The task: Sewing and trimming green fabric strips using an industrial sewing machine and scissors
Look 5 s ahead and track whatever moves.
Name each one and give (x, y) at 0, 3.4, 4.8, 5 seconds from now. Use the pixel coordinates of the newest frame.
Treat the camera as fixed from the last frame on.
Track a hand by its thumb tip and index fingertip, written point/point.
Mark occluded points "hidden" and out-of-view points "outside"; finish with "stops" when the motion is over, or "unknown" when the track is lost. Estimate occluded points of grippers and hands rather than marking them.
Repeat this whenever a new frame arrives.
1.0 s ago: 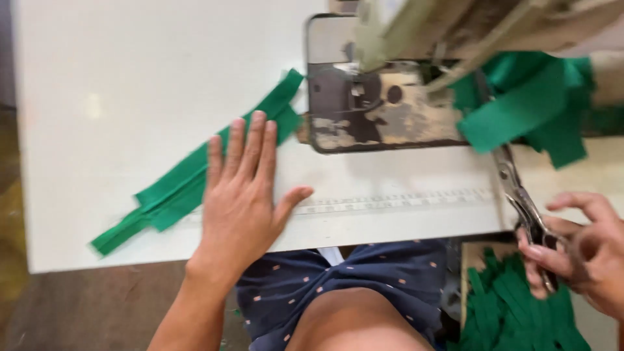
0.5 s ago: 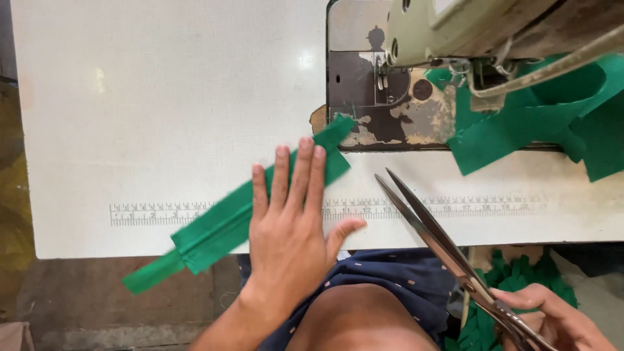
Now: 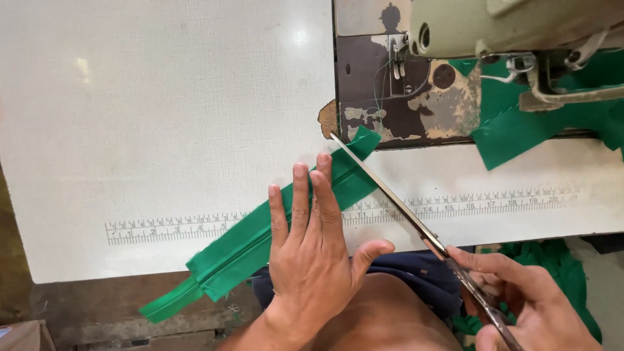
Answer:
large metal scissors: (439, 250) (603, 171) stops
narrow green zipper tape: hidden outside (334, 146) (334, 146)
left hand: (393, 250)/(321, 177) outside/(492, 269) (305, 82)/(282, 3) (387, 216)/(395, 194)
right hand: (475, 318)/(451, 245) outside (616, 41)/outside outside

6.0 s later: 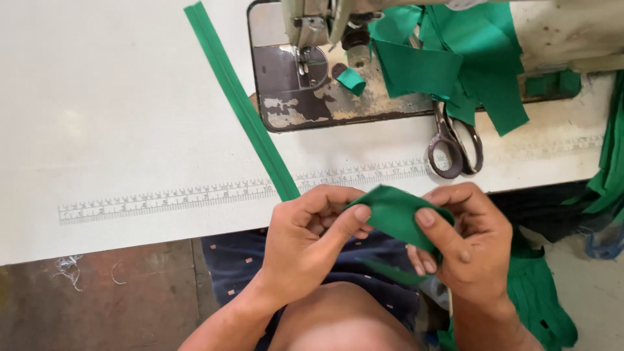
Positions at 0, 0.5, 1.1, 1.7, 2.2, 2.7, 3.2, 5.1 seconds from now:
narrow green zipper tape: (246, 112) (246, 112) (246, 112) (246, 112) (246, 112) (246, 112) (246, 112) (267, 145)
green fabric strip: (395, 214) (366, 216) (369, 214) (368, 218) (361, 223) (364, 228) (304, 214) (262, 158)
left hand: (366, 214)/(369, 203) (364, 224)/(351, 220) (347, 233)/(357, 212) (348, 210)/(342, 224) (364, 223)/(352, 184) (362, 217)/(355, 211) (276, 145)/(272, 160) unknown
right hand: (421, 213)/(427, 210) (378, 214)/(388, 206) (375, 220)/(373, 202) (358, 236)/(376, 212) (376, 206)/(357, 199) (369, 213)/(362, 214) (322, 246)/(317, 230) (301, 243)/(304, 248)

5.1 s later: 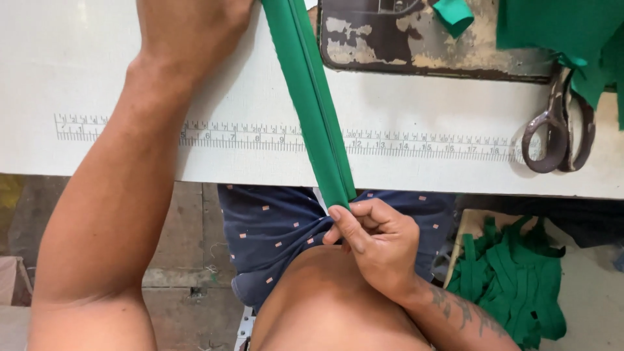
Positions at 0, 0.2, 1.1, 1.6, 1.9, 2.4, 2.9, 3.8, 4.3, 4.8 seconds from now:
narrow green zipper tape: (324, 88) (310, 61) (317, 53) (373, 71) (377, 68) (380, 55) (382, 49) (380, 58) (403, 60) (408, 56)
green fabric strip: (307, 102) (297, 89) (312, 114) (351, 132) (354, 116) (353, 101) (354, 99) (353, 98) (372, 88) (377, 84)
right hand: (336, 212)/(338, 218) (332, 210)/(333, 223) (335, 219)/(338, 237) (356, 278)/(366, 273) (363, 121)/(371, 47) (353, 115)/(365, 33) (351, 116)/(362, 31) (349, 116)/(361, 37) (375, 96)/(393, 15) (383, 93)/(395, 7)

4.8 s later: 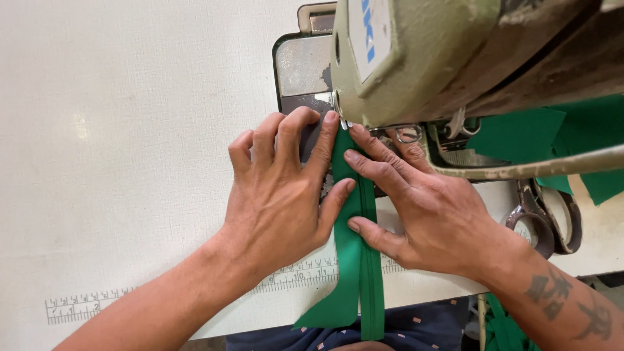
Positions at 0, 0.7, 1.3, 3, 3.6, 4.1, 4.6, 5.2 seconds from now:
narrow green zipper tape: (368, 205) (367, 206) (366, 203) (366, 209) (369, 219) (367, 226) (374, 237) (379, 255)
green fabric strip: (346, 224) (347, 231) (346, 228) (347, 236) (349, 245) (348, 256) (348, 261) (359, 271)
pile of green fabric pieces: (556, 137) (556, 137) (556, 137) (556, 137) (556, 137) (564, 129) (545, 113) (557, 138)
left hand: (350, 183)/(330, 115) (352, 183)/(332, 113) (354, 184)/(338, 145) (362, 209)/(363, 146) (366, 222)/(363, 156) (359, 222)/(359, 159) (353, 229)/(348, 156) outside
right hand: (355, 223)/(347, 157) (353, 224)/(346, 157) (352, 224)/(344, 154) outside outside (463, 102)/(396, 91) (456, 48)/(464, 27) (419, 304)/(406, 273)

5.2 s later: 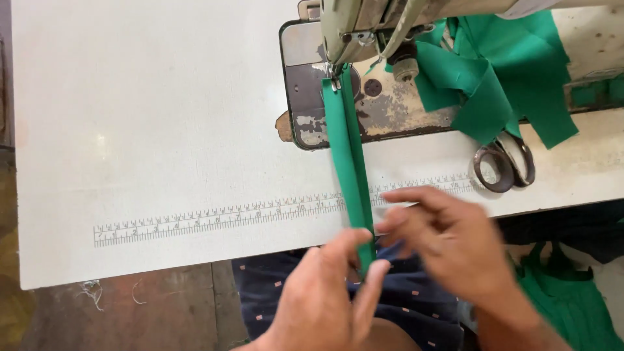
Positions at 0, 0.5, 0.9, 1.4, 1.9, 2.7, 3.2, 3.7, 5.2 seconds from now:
narrow green zipper tape: (359, 156) (357, 154) (357, 151) (354, 152) (355, 152) (353, 135) (352, 121) (353, 129) (338, 68)
green fabric strip: (345, 171) (348, 177) (345, 182) (341, 172) (343, 174) (341, 144) (336, 123) (338, 131) (322, 64)
left hand: (380, 262)/(360, 233) (321, 177)/(310, 157) (347, 170)/(342, 139) (345, 170)/(340, 140) (353, 181)/(343, 140) (337, 129)/(326, 70) (335, 135)/(327, 76) (338, 202)/(341, 175) unknown
right hand: (397, 213)/(388, 197) (361, 256)/(365, 258) (354, 262)/(357, 269) (348, 263)/(353, 274) (351, 204)/(357, 157) (344, 181)/(341, 140) (350, 205)/(345, 171) (360, 245)/(353, 205) (344, 163)/(334, 121)

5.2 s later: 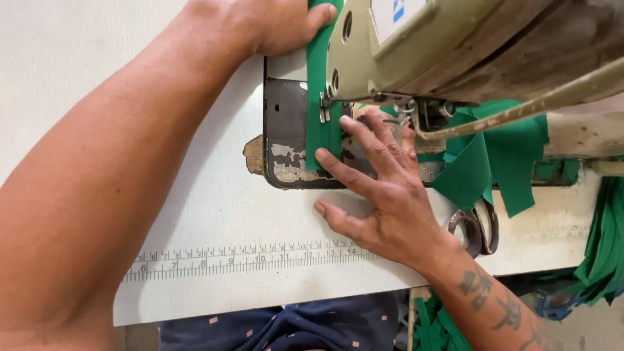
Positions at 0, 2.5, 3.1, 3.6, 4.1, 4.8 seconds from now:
large metal scissors: (471, 222) (471, 222) (477, 252) (417, 277) (364, 298) (470, 193)
narrow green zipper tape: (333, 98) outside (62, 244) (190, 251) (196, 253) (248, 199)
green fabric strip: (316, 88) outside (118, 246) (201, 269) (202, 271) (226, 243)
right hand: (319, 206)/(318, 159) (458, 224)/(489, 188) (506, 308)/(482, 274) unknown

